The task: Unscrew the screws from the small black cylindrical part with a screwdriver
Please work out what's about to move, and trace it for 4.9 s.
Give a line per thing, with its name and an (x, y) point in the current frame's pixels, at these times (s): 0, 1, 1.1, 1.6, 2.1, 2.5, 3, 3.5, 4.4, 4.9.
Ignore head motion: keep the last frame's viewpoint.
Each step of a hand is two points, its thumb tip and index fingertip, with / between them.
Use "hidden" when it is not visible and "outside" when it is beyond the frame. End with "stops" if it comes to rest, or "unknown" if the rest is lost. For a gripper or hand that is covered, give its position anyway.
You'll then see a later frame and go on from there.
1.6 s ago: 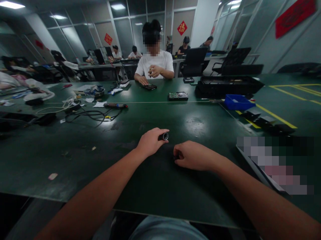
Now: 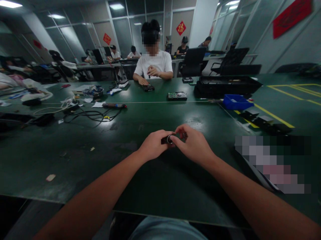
small black cylindrical part with silver rim: (167, 139) (160, 131) (161, 131) (163, 132) stops
small red-handled screwdriver: (180, 136) (181, 125) (181, 125) (179, 127) (182, 130) (180, 131) (179, 130) (185, 126) (183, 133) (181, 132)
left hand: (174, 144)/(177, 136) (164, 134)/(165, 126) (164, 135)/(166, 128) (166, 136)/(168, 128) (168, 138)/(170, 130) stops
right hand: (173, 137)/(176, 134) (186, 125)/(187, 114) (187, 125)/(187, 116) (183, 127)/(182, 119) (180, 130)/(184, 134) (180, 133)/(177, 129) (181, 129)/(178, 124) (192, 119)/(187, 122) (175, 134)/(180, 134) (178, 131)/(177, 131)

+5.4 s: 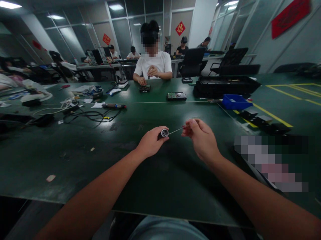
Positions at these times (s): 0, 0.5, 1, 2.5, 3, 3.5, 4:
small red-handled screwdriver: (184, 127) (182, 129) (183, 132) (182, 128) (181, 132) (178, 133) (178, 133)
right hand: (191, 119)/(186, 123) (187, 124)/(184, 124) (177, 129)/(188, 137) (187, 122)/(184, 124) (177, 128)/(186, 136) (178, 133)/(177, 132) (180, 130)/(178, 130)

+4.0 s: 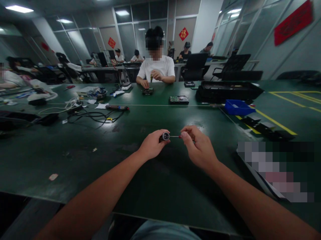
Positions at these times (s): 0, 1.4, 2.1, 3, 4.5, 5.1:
small red-handled screwdriver: (181, 137) (187, 130) (183, 136) (186, 131) (183, 135) (182, 134)
right hand: (183, 134)/(181, 133) (195, 123)/(191, 126) (179, 134)/(186, 140) (194, 123)/(189, 128) (186, 131)/(182, 134) (186, 130)/(182, 130)

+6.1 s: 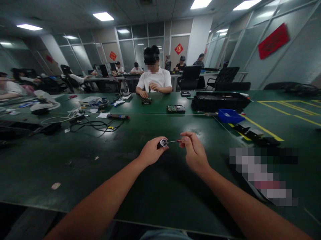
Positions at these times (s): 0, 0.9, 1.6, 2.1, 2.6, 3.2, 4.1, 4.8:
right hand: (185, 136)/(181, 136) (190, 132)/(187, 134) (180, 139)/(179, 139) (184, 134)/(181, 136) (185, 134)/(182, 136) (178, 141)/(178, 140) (185, 134)/(183, 136) (179, 141)/(176, 141)

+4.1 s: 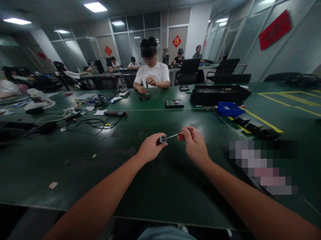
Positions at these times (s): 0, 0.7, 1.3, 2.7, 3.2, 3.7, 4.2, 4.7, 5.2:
right hand: (184, 128)/(182, 130) (177, 136)/(175, 136) (185, 127)/(183, 129) (178, 135)/(177, 132) (184, 128)/(182, 130) (181, 132)/(178, 133) (176, 135)/(177, 136) (178, 135)/(174, 136) (187, 125)/(183, 130)

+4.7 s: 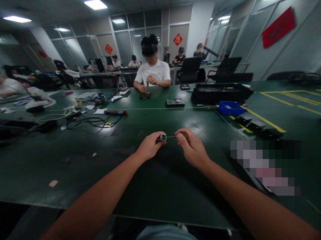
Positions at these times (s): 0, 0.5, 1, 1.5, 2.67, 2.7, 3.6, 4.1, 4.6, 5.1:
small red-handled screwdriver: (177, 137) (182, 133) (180, 133) (180, 136) (179, 134) (179, 134) (178, 138) (178, 134) (183, 131) (179, 135)
right hand: (178, 134)/(175, 135) (188, 124)/(184, 130) (184, 128)/(181, 130) (177, 132)/(184, 141) (183, 128)/(181, 130) (183, 128)/(181, 130) (178, 133)/(176, 135) (181, 129)/(179, 130) (188, 125)/(185, 128) (182, 131)/(179, 132)

